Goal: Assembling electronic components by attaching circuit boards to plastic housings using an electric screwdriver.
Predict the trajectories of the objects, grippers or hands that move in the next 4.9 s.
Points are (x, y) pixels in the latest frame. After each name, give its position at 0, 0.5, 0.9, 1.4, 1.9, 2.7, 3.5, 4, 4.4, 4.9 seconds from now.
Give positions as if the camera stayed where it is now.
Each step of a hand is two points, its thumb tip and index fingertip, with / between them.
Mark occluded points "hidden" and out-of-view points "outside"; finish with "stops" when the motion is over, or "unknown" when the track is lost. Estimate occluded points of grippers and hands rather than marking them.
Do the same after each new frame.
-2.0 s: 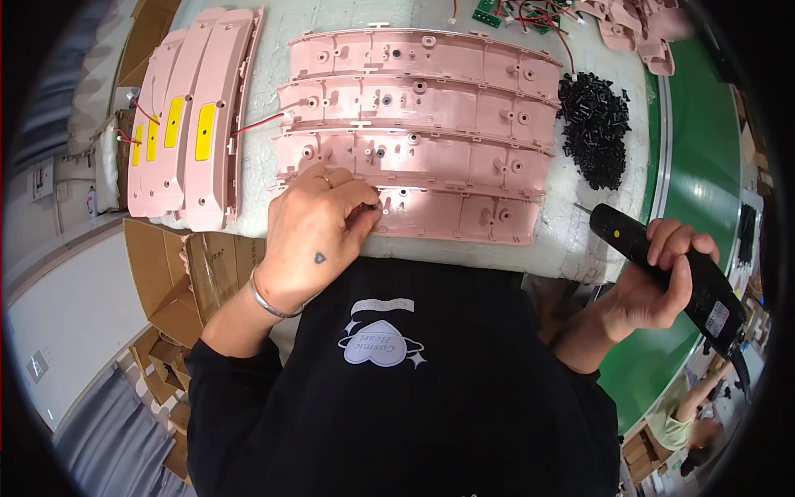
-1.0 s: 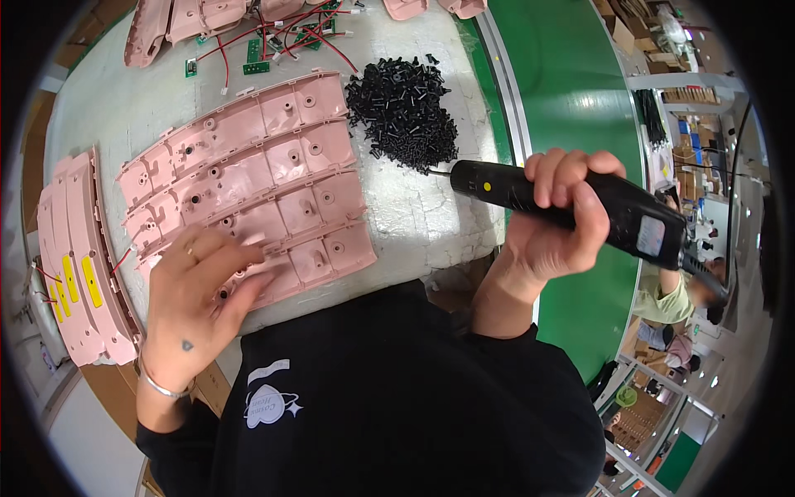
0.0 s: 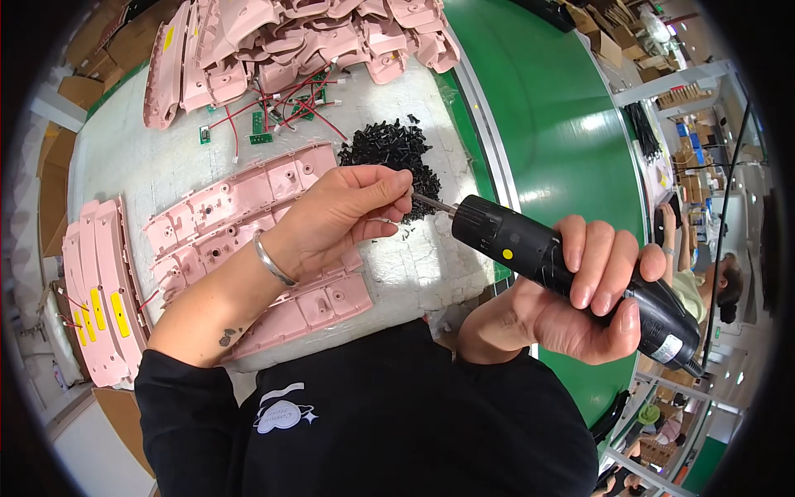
black electric screwdriver: (576, 276) (573, 300) (565, 309) (551, 326) (572, 296) (564, 298) (565, 315) (404, 378) (279, 444) (255, 444)
green circuit board with red wire: (205, 134) (205, 134) (205, 134) (205, 134) (205, 134) (205, 134) (196, 128) (234, 348) (259, 334) hidden
left hand: (401, 175)/(408, 190) (409, 188)/(413, 206) (402, 189)/(406, 202) (408, 192)/(417, 200) (338, 163)/(344, 145) (251, 148)/(263, 124) (183, 138)/(190, 116) (224, 362)/(217, 349) (253, 346)/(244, 335) (254, 347)/(249, 333)
right hand: (628, 318)/(656, 269) (627, 351)/(660, 307) (602, 377)/(642, 340) (577, 385)/(623, 353) (607, 329)/(643, 294) (584, 315)/(618, 278) (581, 333)/(621, 289) (447, 449)/(481, 413) (292, 487)/(291, 474) (266, 477)/(259, 461)

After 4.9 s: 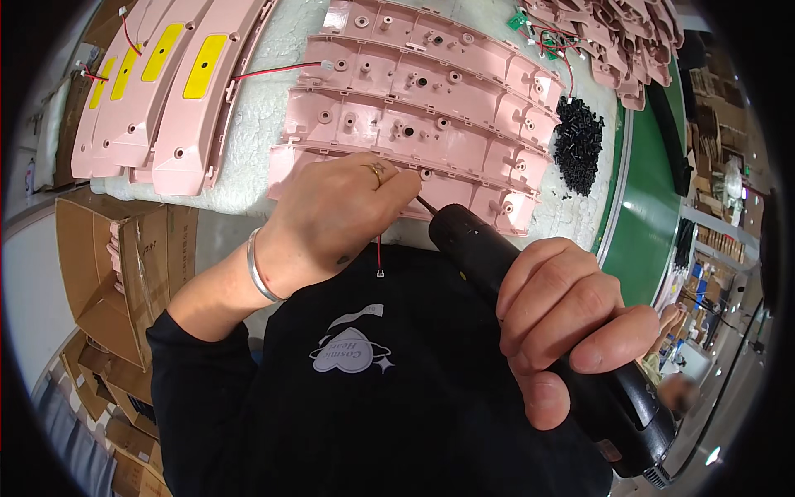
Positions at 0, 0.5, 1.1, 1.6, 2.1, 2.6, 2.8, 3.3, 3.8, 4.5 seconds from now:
black electric screwdriver: (556, 333) (522, 330) (672, 288) (652, 274) (665, 293) (668, 315) (669, 319) (668, 333) (593, 332) (508, 324)
green circuit board with red wire: hidden hidden (393, 190) (421, 190) hidden hidden hidden hidden (399, 190) (398, 189)
left hand: (389, 209)/(401, 189) (393, 207)/(413, 190) (374, 203)/(394, 188) (415, 197)/(434, 180) (530, 203)/(548, 186) (579, 225)/(581, 207) (580, 226)/(584, 209) (557, 229)/(574, 211) (366, 196)/(358, 180) (377, 199)/(375, 180)
right hand: (521, 396)/(586, 354) (446, 395)/(507, 369) (672, 310)/(694, 284) (655, 264)/(670, 251) (674, 309)/(692, 287) (684, 357)/(700, 340) (685, 364)/(702, 346) (676, 382)/(696, 367) (571, 411)/(628, 374) (446, 379)/(522, 343)

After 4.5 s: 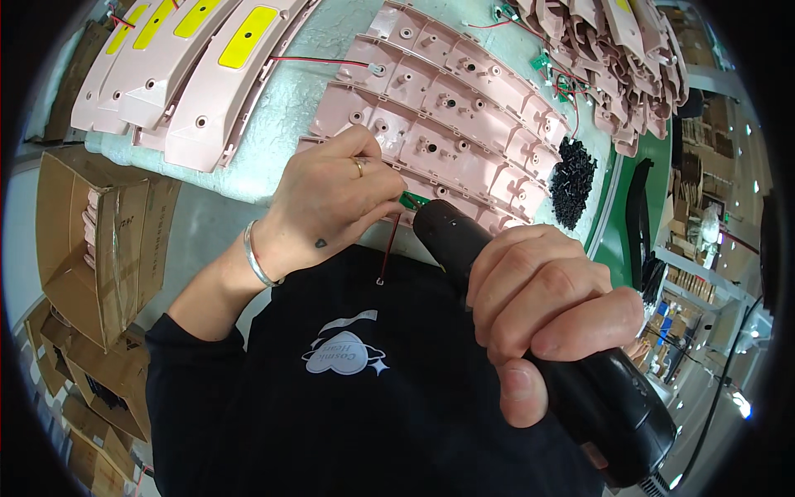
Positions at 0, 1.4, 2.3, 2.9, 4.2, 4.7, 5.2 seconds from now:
black electric screwdriver: (547, 329) (597, 344) (517, 345) (605, 352) (643, 336) (645, 333) (651, 315)
left hand: (388, 207)/(392, 189) (411, 239)/(465, 216) (383, 218)/(402, 190) (377, 210)/(396, 190) (562, 252)/(576, 241) (559, 245)/(566, 232) (564, 176)/(582, 168)
right hand: (487, 378)/(559, 344) (617, 429)/(669, 378) (451, 388)/(519, 359) (578, 376)/(606, 354) (658, 370)/(675, 352) (653, 372)/(672, 358) (662, 348)/(675, 333)

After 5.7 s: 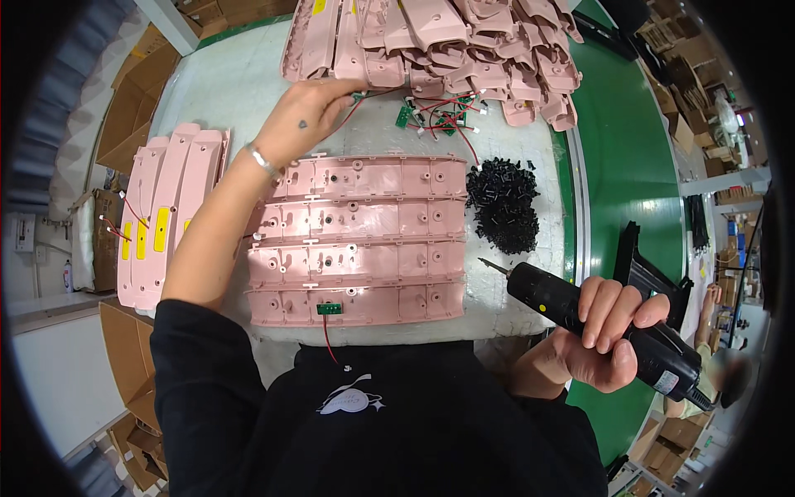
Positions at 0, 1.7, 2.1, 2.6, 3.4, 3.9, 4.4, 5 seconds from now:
black electric screwdriver: (605, 326) (349, 353) (375, 373) (602, 318) (593, 338) (596, 362) (587, 376) (560, 371)
green circuit board with red wire: (358, 94) (345, 268) (340, 266) (333, 264) stops
left hand: (342, 99)/(357, 91) (337, 273)/(334, 263) (322, 269)/(325, 260) (323, 269)/(326, 258) (448, 276)/(463, 263) (466, 284)/(472, 274) (462, 287)/(467, 277) (430, 287)/(442, 275)
right hand: (625, 349)/(647, 316) (327, 380)/(348, 353) (318, 371)/(326, 334) (604, 305)/(622, 275) (612, 354)/(633, 319) (625, 419)/(658, 385) (616, 438)/(651, 409) (587, 442)/(624, 413)

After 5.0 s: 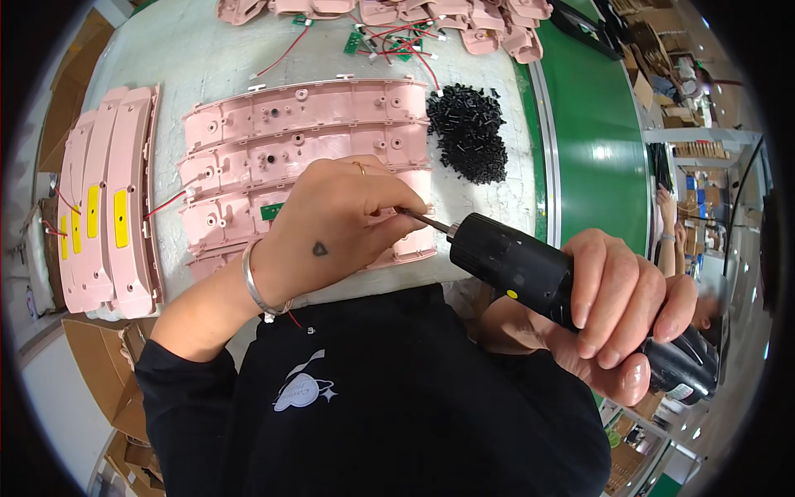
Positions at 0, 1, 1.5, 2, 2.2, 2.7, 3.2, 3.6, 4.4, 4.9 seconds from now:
black electric screwdriver: (584, 298) (252, 292) (221, 297) (305, 310) (324, 318) (335, 340) (249, 294) (215, 320) (580, 197) (616, 221)
left hand: (400, 220)/(413, 203) (267, 222)/(260, 208) (266, 218)/(260, 213) (261, 227)/(251, 216) (266, 234)/(259, 221) (273, 252)/(271, 226) (258, 216)/(268, 201) (259, 218)/(267, 205) (252, 209)/(264, 191) (450, 176)/(463, 157)
right hand: (631, 378)/(662, 339) (261, 327)/(245, 271) (226, 333)/(214, 286) (351, 473)/(381, 439) (373, 485)/(425, 457) outside/(435, 474) (257, 330)/(247, 273) (221, 358)/(202, 325) (572, 179)/(589, 146) (648, 239)/(666, 199)

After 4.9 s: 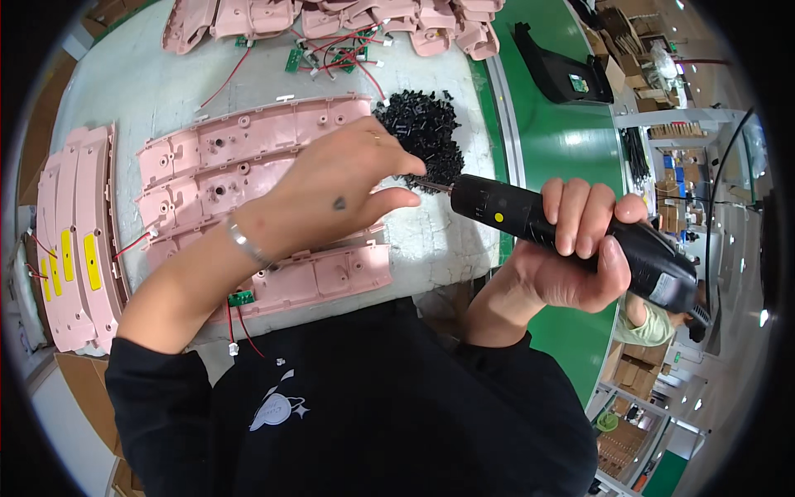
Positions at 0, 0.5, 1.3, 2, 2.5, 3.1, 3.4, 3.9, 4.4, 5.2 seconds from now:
black electric screwdriver: (574, 234) (607, 238) (596, 239) (585, 226) (584, 229) (505, 211) (312, 223) (258, 214) (210, 231) (560, 180)
green circuit board with red wire: (244, 41) (244, 41) (244, 41) (244, 41) (213, 54) (176, 226) (214, 195) (232, 191) (228, 190) (222, 187)
left hand: (396, 194)/(408, 173) (449, 181)/(443, 163) (429, 184)/(428, 164) (197, 87)/(194, 83) (214, 64)/(219, 47) (174, 227)/(170, 194) (221, 196)/(214, 177) (232, 200)/(228, 186) (226, 203)/(226, 187) (218, 195)/(218, 181)
right hand: (612, 251)/(633, 206) (644, 269)/(665, 234) (638, 268)/(660, 227) (610, 235)/(622, 198) (608, 238)/(621, 201) (567, 238)/(583, 156) (297, 232)/(347, 111) (234, 224)/(267, 124) (190, 247)/(205, 174) (579, 172)/(572, 94)

